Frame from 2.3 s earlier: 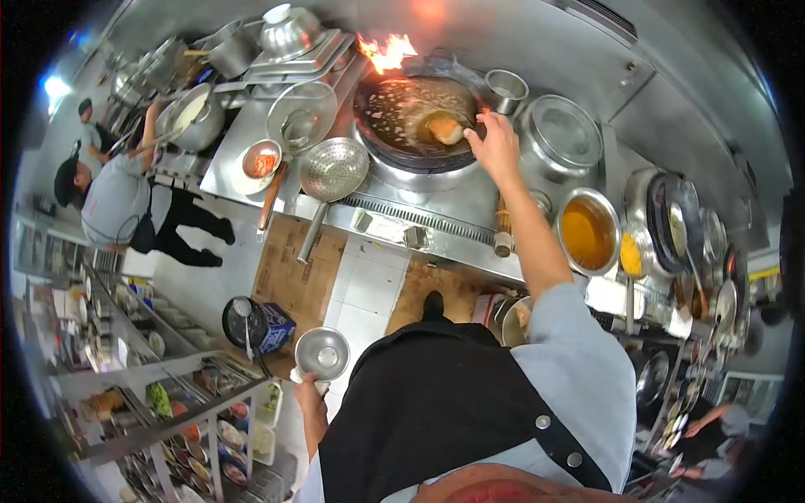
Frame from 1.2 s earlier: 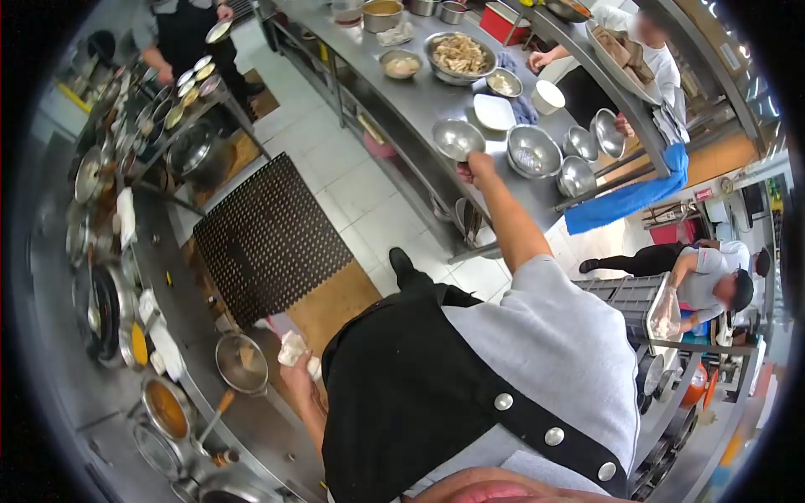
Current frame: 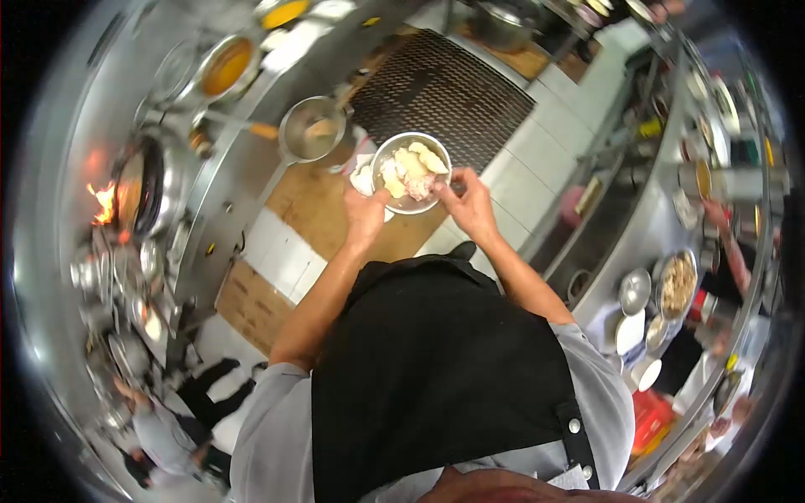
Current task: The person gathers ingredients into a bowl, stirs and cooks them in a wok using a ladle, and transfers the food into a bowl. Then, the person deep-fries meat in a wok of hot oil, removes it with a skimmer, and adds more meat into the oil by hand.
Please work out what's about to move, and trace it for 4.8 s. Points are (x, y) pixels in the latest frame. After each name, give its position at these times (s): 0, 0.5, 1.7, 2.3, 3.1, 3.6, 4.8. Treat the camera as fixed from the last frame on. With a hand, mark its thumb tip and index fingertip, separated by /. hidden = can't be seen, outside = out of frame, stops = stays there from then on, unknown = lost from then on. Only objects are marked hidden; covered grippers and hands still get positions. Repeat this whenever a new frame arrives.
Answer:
steel ingredient bowl: (411, 172) (218, 256) (165, 242) (154, 247) (151, 255) (140, 252) (136, 261)
white cloth: (362, 176) (202, 286) (150, 270) (145, 280) (145, 289) (137, 275) (139, 283)
handful of pale yellow food pieces: (416, 161) (215, 249) (166, 242) (109, 200) hidden hidden hidden
pale yellow food piece: (392, 181) (204, 282) (159, 257) (145, 263) (131, 173) hidden hidden
clump of raw meat pieces: (419, 186) (212, 274) (161, 247) (143, 249) (140, 261) stops
left hand: (391, 185)/(378, 163) (208, 280)/(201, 274) (154, 263)/(151, 266) (143, 269)/(144, 272) (142, 278)/(142, 281) (139, 269)/(139, 276) (139, 275)/(140, 281)
right hand: (440, 185)/(443, 175) (192, 261)/(187, 251) (151, 245)/(150, 240) (109, 195)/(109, 191) (121, 186)/(121, 182) (128, 255)/(127, 256) (131, 257)/(132, 256)

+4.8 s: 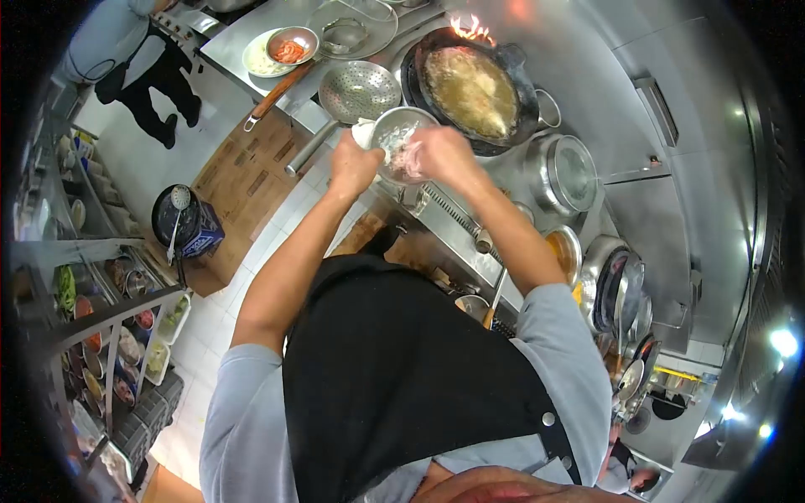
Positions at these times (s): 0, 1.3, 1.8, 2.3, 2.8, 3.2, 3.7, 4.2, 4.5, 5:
steel ingredient bowl: (404, 145) (407, 147) (377, 137) (409, 142) (411, 100) (376, 83) (312, 188) (341, 180) (342, 180) (348, 170)
white cloth: (364, 133) (366, 135) (332, 142) (364, 131) (370, 99) (327, 84) (266, 200) (297, 192) (296, 193) (300, 175)
coated raw meat strip: hidden (405, 159) (381, 152) (450, 118) (433, 77) (424, 82) (424, 82) (446, 73) (475, 69) hidden
clump of raw meat pieces: (407, 161) (411, 162) (386, 148) (416, 153) (420, 109) (387, 93) (328, 193) (357, 183) (359, 183) (363, 175)
left hand: (380, 146)/(364, 130) (380, 146)/(364, 132) (353, 146)/(338, 135) (381, 142)/(365, 127) (387, 105)/(368, 97) (348, 92)/(335, 82) (290, 205)/(279, 185) (319, 196)/(308, 180) (320, 196)/(307, 179) (325, 185)/(314, 165)
right hand: (419, 150)/(416, 142) (447, 120)/(443, 110) (461, 53)/(460, 51) (451, 113)/(449, 109) (491, 35)/(491, 36) (525, 42)/(520, 47) (473, 69)/(475, 73) (464, 63)/(467, 65) (480, 58)/(484, 57) (433, 65)/(434, 62)

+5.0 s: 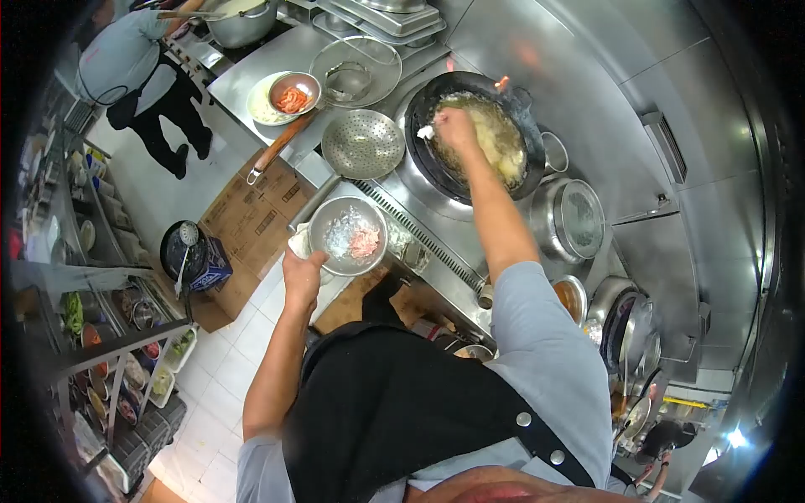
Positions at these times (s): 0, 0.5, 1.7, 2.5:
steel ingredient bowl: (347, 235) (363, 190) (382, 171) (369, 236)
white cloth: (299, 240) (314, 197) (338, 171) (339, 238)
clump of raw meat pieces: (362, 241) (376, 196) (464, 121) hidden
left hand: (325, 251)/(313, 229) (340, 206)/(329, 186) (362, 180)/(350, 163) (365, 247)/(351, 237)
right hand: (435, 117)/(436, 114) (468, 106)/(464, 101) (475, 110)/(467, 102) (585, 225)/(586, 221)

